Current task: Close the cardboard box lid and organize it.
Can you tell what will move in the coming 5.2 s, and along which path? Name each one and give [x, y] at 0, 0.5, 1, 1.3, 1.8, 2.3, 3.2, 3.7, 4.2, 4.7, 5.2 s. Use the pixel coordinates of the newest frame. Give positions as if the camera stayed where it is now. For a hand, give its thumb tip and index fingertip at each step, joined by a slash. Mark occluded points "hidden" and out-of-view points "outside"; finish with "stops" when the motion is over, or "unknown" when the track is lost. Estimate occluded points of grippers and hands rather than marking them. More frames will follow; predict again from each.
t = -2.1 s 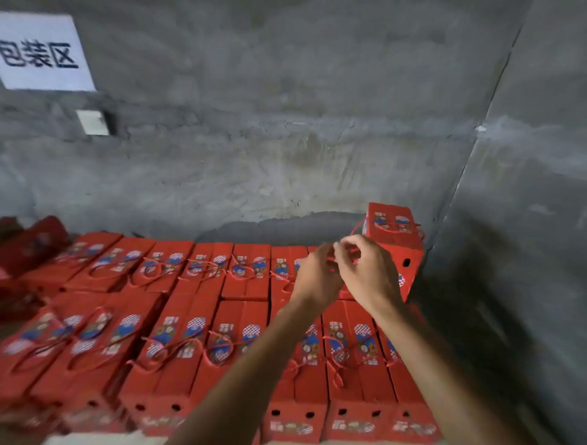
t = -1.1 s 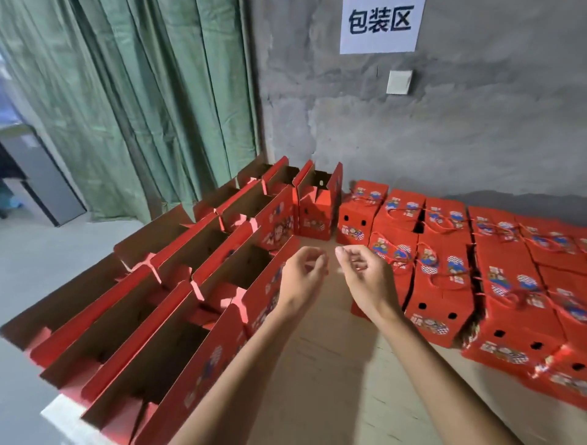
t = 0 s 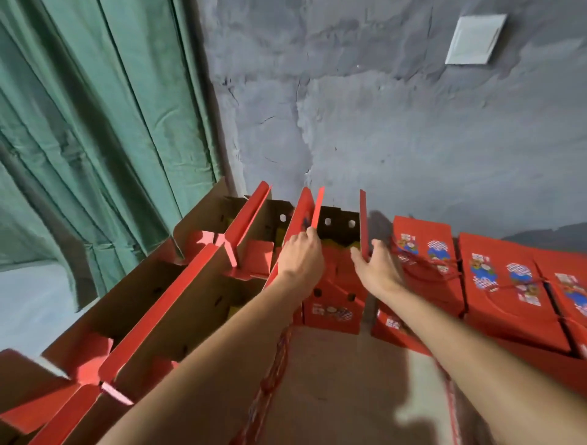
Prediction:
red cardboard fruit box: [335, 273] [354, 324] outside outside outside hidden hidden hidden hidden hidden hidden
left hand: [310, 249]/[311, 238] [336, 313]/[335, 309] outside outside unknown
right hand: [355, 250]/[364, 251] [408, 313]/[401, 312] outside outside unknown

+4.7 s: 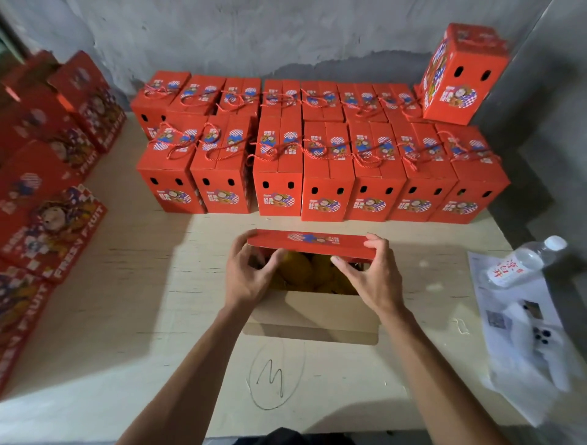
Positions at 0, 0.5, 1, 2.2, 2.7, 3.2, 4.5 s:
red cardboard fruit box: [310, 284] [309, 284] [313, 285] [313, 278] [315, 276] [312, 271] [315, 292]
left hand: [279, 248]/[263, 256] [276, 257]/[264, 245] [273, 258]/[244, 239] [260, 288]/[251, 257] [297, 259]/[289, 262] [302, 243]/[298, 244] [285, 246]/[272, 255]
right hand: [337, 259]/[368, 239] [335, 265]/[362, 249] [362, 243]/[388, 262] [361, 307]/[359, 278] [348, 259]/[352, 264] [324, 245]/[332, 252] [348, 252]/[349, 283]

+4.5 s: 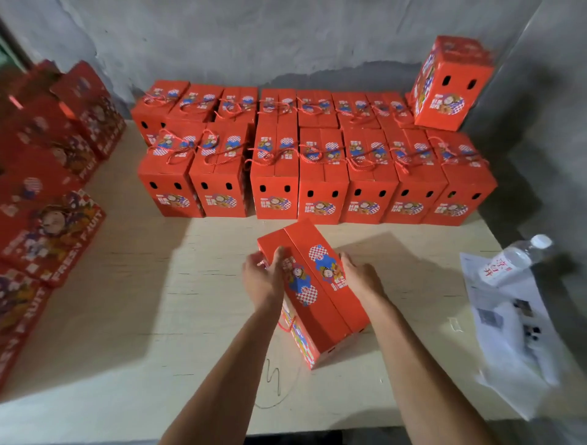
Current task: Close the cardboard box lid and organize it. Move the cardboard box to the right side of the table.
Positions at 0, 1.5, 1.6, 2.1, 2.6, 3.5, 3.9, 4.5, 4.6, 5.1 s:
red cardboard fruit box: [312, 289] [410, 118] [450, 93] [518, 95] [514, 104] [449, 122] stops
red cardboard fruit box: [46, 225] [46, 225] [46, 225] [46, 225] [46, 225] [46, 225] [46, 225] [71, 220] [75, 220] [143, 214]
left hand: [282, 246]/[270, 256] [391, 60]/[390, 52] [424, 26]/[428, 26] [508, 74]/[503, 67] [491, 85]/[501, 71] [109, 140]/[114, 136] outside outside outside [9, 189]/[20, 194]
right hand: [344, 252]/[345, 283] outside outside outside/[526, 10] [514, 29]/[523, 42] [113, 116]/[139, 132] outside/[2, 167] outside/[15, 191] outside/[19, 194] [86, 163]/[91, 157]

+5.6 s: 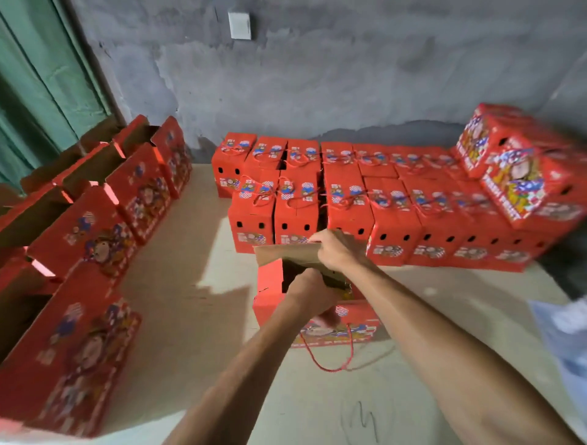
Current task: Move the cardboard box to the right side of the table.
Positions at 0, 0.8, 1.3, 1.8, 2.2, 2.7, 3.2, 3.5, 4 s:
red cardboard fruit box: [315, 298] [333, 305] stops
left hand: [335, 292]/[323, 300] [315, 272]/[299, 283] [309, 291]/[302, 287] [308, 283]/[281, 260] [305, 282]/[281, 276] [309, 273]/[278, 261] [316, 273]/[295, 265] [314, 292]/[300, 275] [307, 280]/[309, 265]
right hand: [326, 249]/[307, 241] [384, 281]/[385, 291] [372, 293]/[378, 293] [366, 288]/[388, 271] [354, 284]/[386, 268] [356, 269]/[382, 271] [361, 272]/[383, 265] [356, 299]/[379, 275] [362, 292]/[382, 279]

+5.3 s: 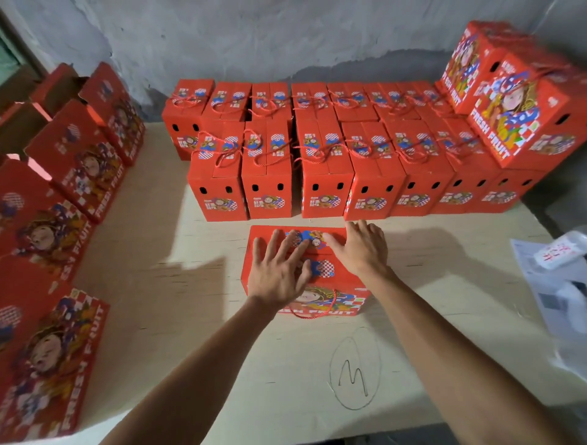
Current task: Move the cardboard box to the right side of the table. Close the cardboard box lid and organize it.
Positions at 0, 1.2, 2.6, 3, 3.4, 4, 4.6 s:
red cardboard fruit box: [307, 271] [333, 248] [455, 66] [449, 66] stops
red cardboard fruit box: [46, 353] [46, 353] [46, 353] [46, 353] [46, 353] outside [96, 309]
left hand: [308, 263]/[304, 242] [308, 166]/[313, 180] [456, 37]/[452, 37] [426, 27]/[432, 36] [212, 147]/[220, 150] outside outside/[14, 272]
right hand: [329, 231]/[349, 226] [336, 130]/[338, 145] outside/[473, 9] [431, 33]/[432, 26] [225, 144]/[229, 135] outside/[6, 256] [147, 266]/[166, 229]

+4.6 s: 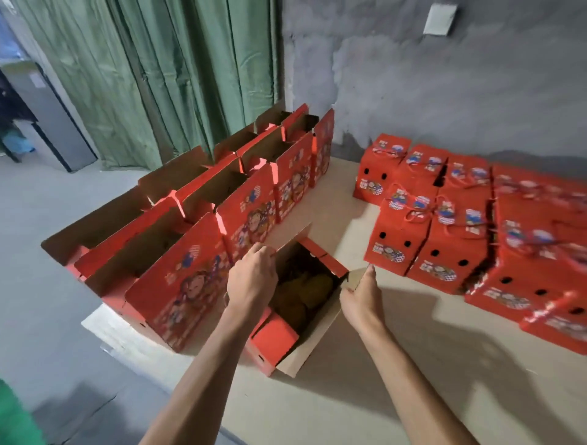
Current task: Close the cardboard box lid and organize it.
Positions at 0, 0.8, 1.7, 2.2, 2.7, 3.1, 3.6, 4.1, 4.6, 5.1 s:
red cardboard fruit box: [298, 303] outside [549, 423] outside [549, 431] [554, 433] [552, 443] [552, 442] [542, 443] outside
left hand: [270, 253]/[275, 251] outside [508, 377]/[506, 331] [507, 360]/[515, 355] [459, 357]/[465, 353] [497, 350]/[480, 317] [529, 407]/[500, 354] [519, 389]/[504, 356] [504, 391]/[469, 336] [510, 393]/[514, 409]
right hand: [350, 290]/[371, 265] outside [539, 410]/[540, 358] outside outside outside outside outside outside outside

